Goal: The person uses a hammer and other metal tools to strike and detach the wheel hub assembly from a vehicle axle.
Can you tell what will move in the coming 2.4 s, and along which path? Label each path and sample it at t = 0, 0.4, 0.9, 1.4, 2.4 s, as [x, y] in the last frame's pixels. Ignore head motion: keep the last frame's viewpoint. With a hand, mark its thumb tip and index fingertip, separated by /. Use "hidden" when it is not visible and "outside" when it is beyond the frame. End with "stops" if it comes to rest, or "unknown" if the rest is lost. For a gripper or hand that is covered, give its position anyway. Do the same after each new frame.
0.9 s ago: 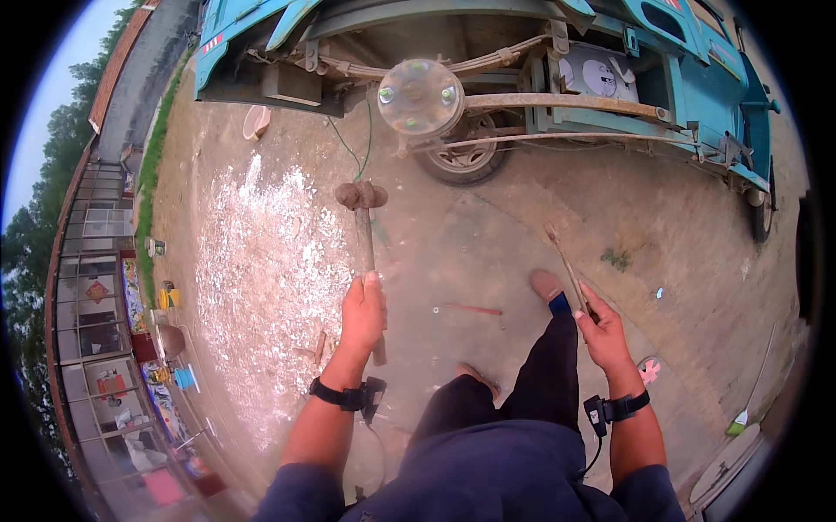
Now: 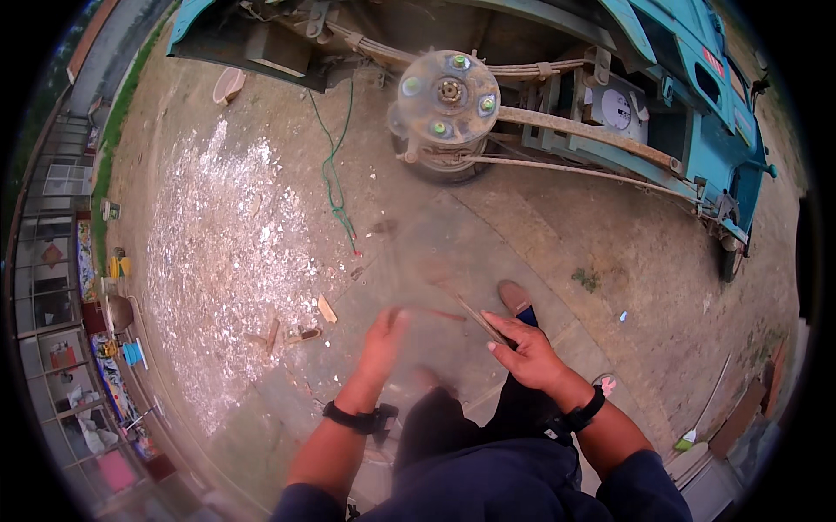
hammer with long handle: [385, 232] [418, 209] [477, 167] [477, 167] hidden
large rusty wrench: [473, 312] [474, 292] [488, 256] [495, 231] [472, 213]
left hand: [404, 315]/[398, 307] [466, 263]/[478, 264] [489, 226]/[506, 233] [496, 194]/[513, 202] [473, 195]/[485, 201]
right hand: [493, 348]/[486, 314] [496, 332]/[487, 291] [518, 309]/[514, 285] [528, 295]/[530, 294] [526, 262]/[521, 246]

